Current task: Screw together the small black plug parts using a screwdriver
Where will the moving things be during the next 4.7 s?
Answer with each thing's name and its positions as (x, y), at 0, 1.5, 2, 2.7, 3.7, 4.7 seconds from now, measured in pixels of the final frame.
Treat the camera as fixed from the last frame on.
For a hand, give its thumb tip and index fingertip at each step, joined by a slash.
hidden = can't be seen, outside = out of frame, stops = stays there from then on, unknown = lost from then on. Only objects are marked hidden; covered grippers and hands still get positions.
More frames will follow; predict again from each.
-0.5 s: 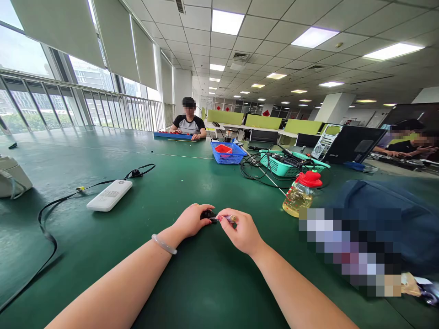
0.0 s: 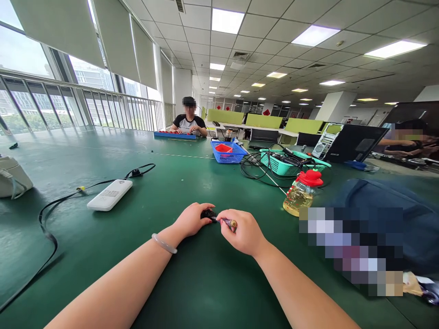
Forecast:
small clear-handled screwdriver: (225, 221) (209, 244) (227, 214) (225, 223) (212, 242) (225, 225)
right hand: (224, 221)/(217, 222) (207, 251)/(209, 250) (228, 213)/(221, 214) (224, 225)/(217, 223) (206, 245)/(209, 243) (218, 225)/(220, 227)

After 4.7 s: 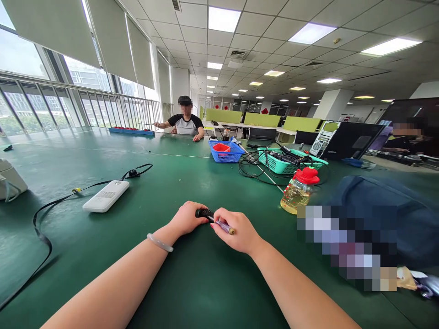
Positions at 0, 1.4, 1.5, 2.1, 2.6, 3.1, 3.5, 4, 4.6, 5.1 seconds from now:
small clear-handled screwdriver: (222, 225) (231, 202) (231, 202) (229, 203) (228, 203) (230, 201) (218, 193) stops
right hand: (215, 224)/(216, 226) (235, 197)/(237, 197) (233, 198)/(236, 198) (230, 198)/(234, 198) (229, 199)/(233, 199) (233, 194)/(238, 184) (219, 178)/(217, 175) (220, 178)/(219, 173) (225, 179)/(224, 175) (221, 178)/(221, 173)

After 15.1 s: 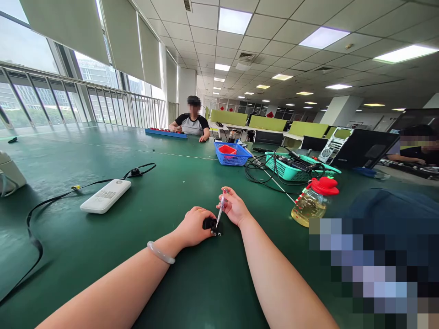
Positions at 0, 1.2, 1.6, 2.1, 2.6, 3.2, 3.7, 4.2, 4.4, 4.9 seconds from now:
small clear-handled screwdriver: (220, 209) (221, 208) (224, 204) (222, 203) (219, 204) (223, 202) (225, 200) (224, 200) (223, 200) (228, 200)
black plug insert with metal prongs: (217, 232) (220, 245) stops
left hand: (214, 232)/(216, 223) (210, 223)/(215, 214) (207, 222)/(212, 210) (207, 223)/(212, 211) (208, 224)/(212, 208) (208, 223)/(212, 211) stops
right hand: (222, 191)/(224, 190) (227, 190)/(228, 189) (231, 188)/(233, 185) (226, 190)/(226, 184) (221, 202)/(219, 198) (228, 194)/(225, 191) (231, 190)/(230, 188) (229, 191)/(227, 189) (228, 193)/(226, 190) (236, 185)/(236, 186)

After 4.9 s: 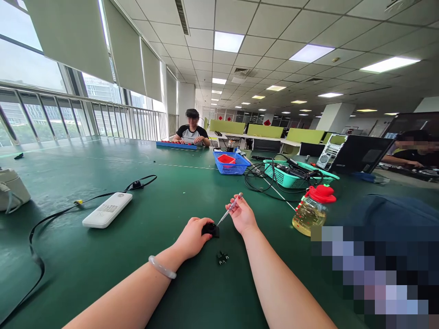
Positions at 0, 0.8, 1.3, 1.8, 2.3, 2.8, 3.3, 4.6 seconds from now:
small clear-handled screwdriver: (228, 211) (221, 212) (225, 212) (232, 214) (234, 213) (231, 215) (226, 219) (227, 221)
black plug housing: (211, 229) (211, 230) (214, 226) (209, 231) (211, 230) (192, 246) (192, 246) (89, 228)
black plug insert with metal prongs: (222, 259) (222, 259) (222, 259) (222, 259) (222, 259) (222, 259) (221, 255) (100, 236)
left hand: (209, 236)/(214, 224) (209, 234)/(214, 225) (208, 227)/(217, 217) (196, 229)/(207, 220) (209, 227)/(208, 221) (236, 275)/(232, 250) (230, 263)/(228, 257) (100, 218)/(102, 217)
right hand: (236, 196)/(236, 197) (227, 201)/(228, 198) (235, 196)/(236, 197) (237, 196)/(238, 198) (238, 196)/(239, 198) (236, 196)/(237, 199) (222, 204)/(224, 206) (225, 202)/(226, 204)

